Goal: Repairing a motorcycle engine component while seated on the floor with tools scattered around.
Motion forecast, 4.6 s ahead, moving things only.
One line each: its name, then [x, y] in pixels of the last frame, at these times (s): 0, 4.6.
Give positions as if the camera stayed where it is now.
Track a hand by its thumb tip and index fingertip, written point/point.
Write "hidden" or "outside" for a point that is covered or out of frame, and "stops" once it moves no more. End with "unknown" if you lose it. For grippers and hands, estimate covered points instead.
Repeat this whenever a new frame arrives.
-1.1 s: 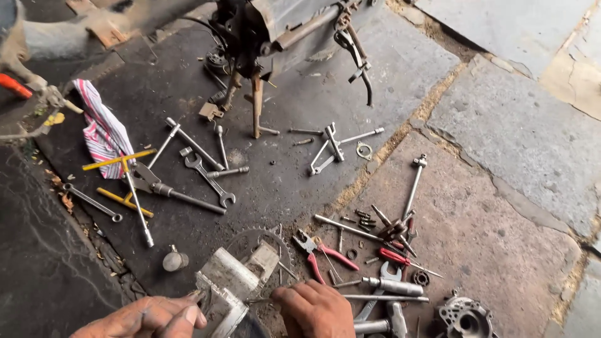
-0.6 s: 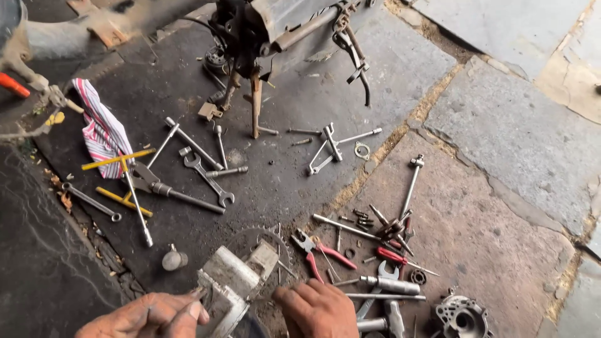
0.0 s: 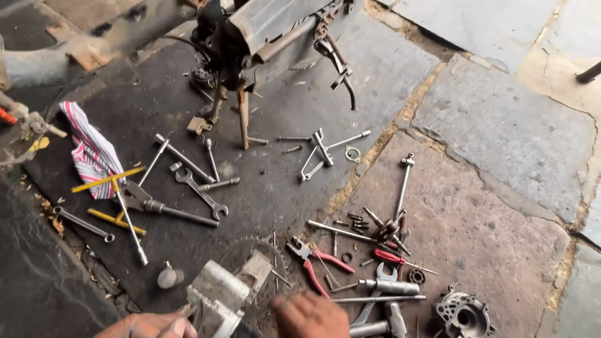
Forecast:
right hand: [282, 306]/[280, 302] [289, 317]/[273, 300]

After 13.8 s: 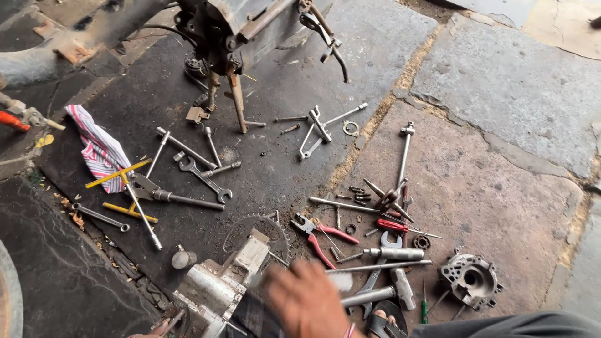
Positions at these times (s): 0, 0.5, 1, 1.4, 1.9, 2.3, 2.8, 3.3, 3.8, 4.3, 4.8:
silver engine crankcase: hidden hidden [213, 287] [201, 279] [188, 287] [178, 295] [147, 279] [150, 283] [152, 294] [147, 306] [146, 298]
flat metal scraper blade: hidden hidden hidden [233, 294] [284, 252] [275, 227] [258, 220] [253, 233] [259, 233] [266, 230] [269, 231]
right hand: [272, 300]/[264, 289] [270, 310]/[258, 297] [264, 297]/[254, 285] [245, 297]/[246, 286] [297, 272]/[284, 253] [287, 217]/[295, 202] [249, 231]/[258, 216] [248, 246]/[256, 224] [255, 243]/[261, 228] [258, 244]/[260, 231] [259, 242]/[261, 236]

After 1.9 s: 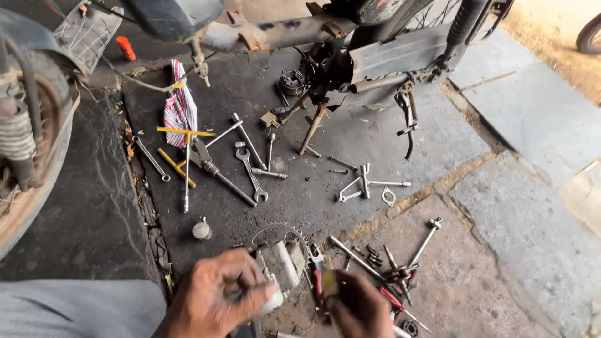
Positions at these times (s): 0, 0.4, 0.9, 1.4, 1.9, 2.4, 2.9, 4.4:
silver engine crankcase: [276, 272] [274, 275] [262, 250] [264, 254] [265, 264] [271, 272] [276, 266] [280, 272]
flat metal scraper blade: [329, 284] [347, 259] [329, 246] [322, 255] [331, 258] [339, 258] stops
left hand: [268, 294]/[245, 305] [295, 242]/[283, 225] [290, 242]/[279, 232] [293, 247]/[279, 238] [299, 276]/[288, 237] [310, 273]/[286, 261] [308, 258]/[288, 251] [312, 270]/[297, 264]
right hand: [333, 306]/[329, 284] [365, 257]/[373, 249] [318, 251]/[329, 243] [313, 263]/[328, 248] [324, 263]/[336, 255] [325, 265]/[334, 256] [329, 264]/[334, 261] [336, 264]/[340, 261]

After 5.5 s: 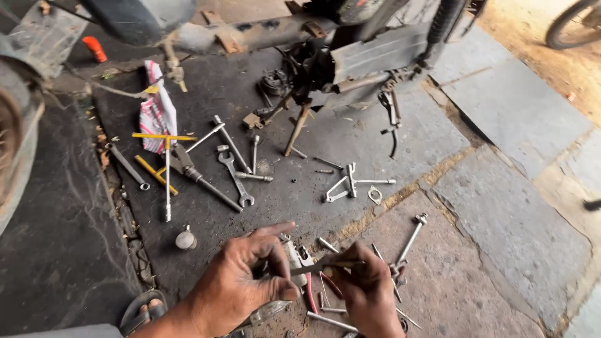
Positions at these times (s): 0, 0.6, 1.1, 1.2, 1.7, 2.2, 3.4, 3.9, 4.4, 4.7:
silver engine crankcase: [280, 282] [254, 285] [241, 289] [244, 288] [274, 269] [270, 255] outside [282, 245] stops
flat metal scraper blade: [326, 267] [349, 262] [332, 278] [315, 285] [324, 269] [394, 232] hidden [309, 281] [323, 306] [317, 289]
left hand: [303, 295]/[279, 293] [295, 285]/[268, 287] [282, 308]/[261, 298] [280, 307]/[261, 298] [317, 258]/[299, 259] [307, 193]/[304, 196] [282, 184]/[274, 178] [286, 224]/[280, 209] [258, 242]/[257, 215] [250, 242]/[256, 219]
right hand: [317, 278]/[319, 273] [358, 262]/[365, 247] [323, 284]/[329, 268] [307, 295]/[316, 274] [317, 270]/[325, 259] [423, 264]/[423, 258] unknown

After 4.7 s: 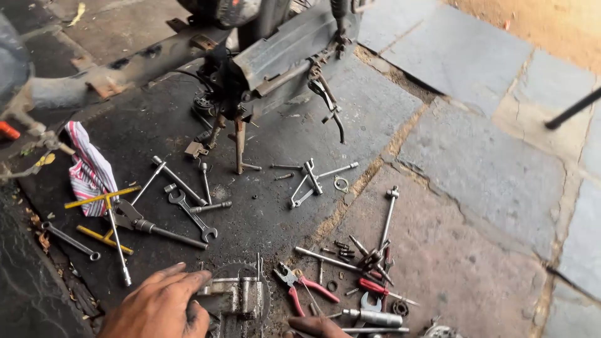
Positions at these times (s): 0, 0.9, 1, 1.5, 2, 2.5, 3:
silver engine crankcase: [233, 300] [178, 321] [179, 323] [187, 326] [187, 330] stops
flat metal scraper blade: [287, 328] [226, 277] [237, 265] [230, 287] [239, 262] [229, 284] [241, 261]
left hand: [193, 307]/[199, 275] [161, 318]/[164, 282] [156, 320]/[155, 281] [159, 329]/[164, 290] [160, 328]/[163, 283] stops
right hand: [306, 326]/[299, 312] [220, 286]/[225, 277] [237, 281]/[241, 263] [227, 287]/[231, 276] [224, 292]/[230, 283] [227, 298]/[228, 287] [226, 286]/[229, 277]

